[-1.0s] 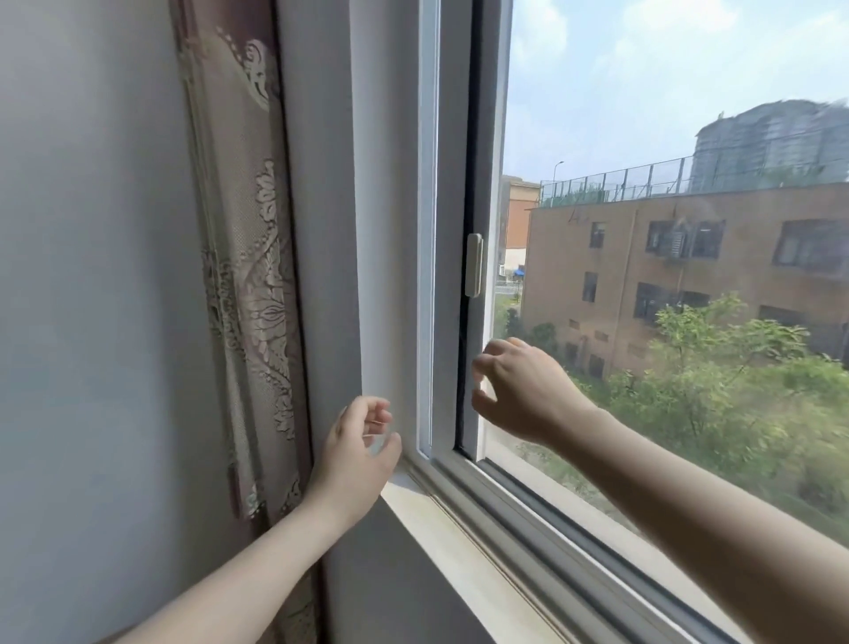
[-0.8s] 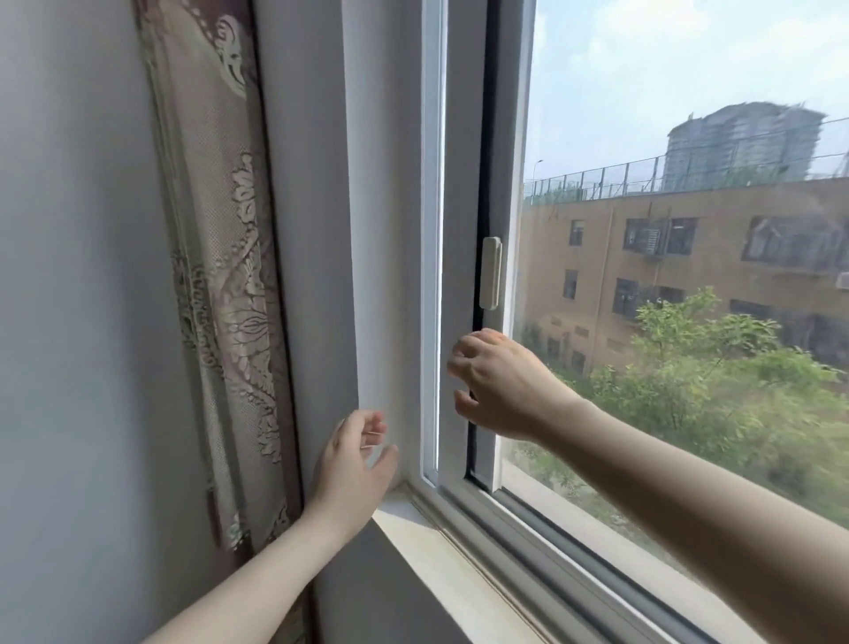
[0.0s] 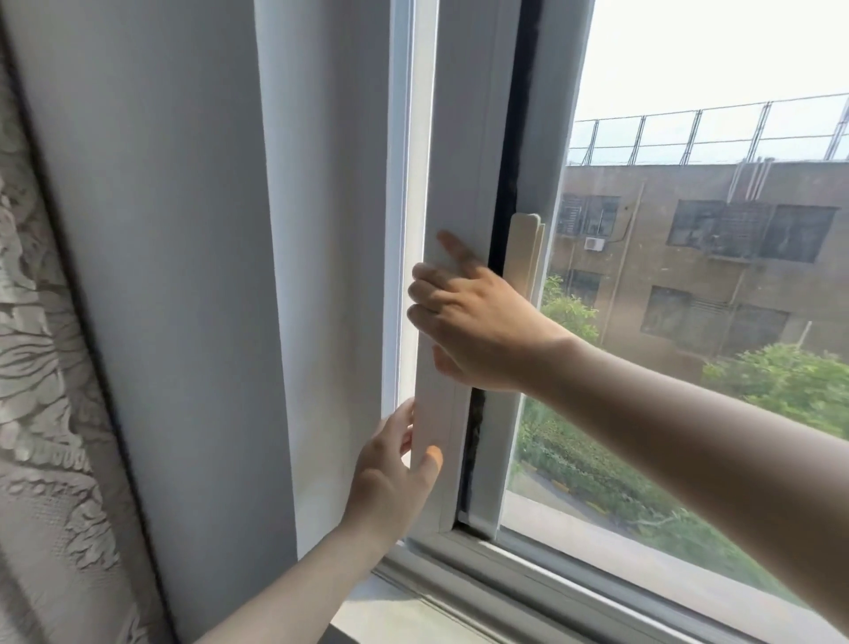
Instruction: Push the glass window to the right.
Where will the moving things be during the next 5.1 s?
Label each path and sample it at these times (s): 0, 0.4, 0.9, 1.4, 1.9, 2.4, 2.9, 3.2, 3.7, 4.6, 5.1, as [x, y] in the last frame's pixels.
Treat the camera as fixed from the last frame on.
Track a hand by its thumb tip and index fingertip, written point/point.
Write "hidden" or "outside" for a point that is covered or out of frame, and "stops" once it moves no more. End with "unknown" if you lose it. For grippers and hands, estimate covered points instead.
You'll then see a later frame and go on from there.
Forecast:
sliding glass window with white frame: [637, 292] [653, 296] [667, 293] [739, 300] outside outside outside outside outside hidden hidden
left hand: [431, 446]/[439, 403] [446, 446]/[437, 401] [457, 451]/[447, 411] [505, 471]/[499, 420] [609, 514]/[601, 448] [710, 512]/[678, 444] outside/[834, 455] outside outside outside outside
right hand: [442, 337]/[437, 323] [429, 343]/[435, 324] [442, 344]/[436, 318] [494, 358]/[482, 326] [638, 383]/[607, 353] outside/[798, 402] outside outside outside outside outside

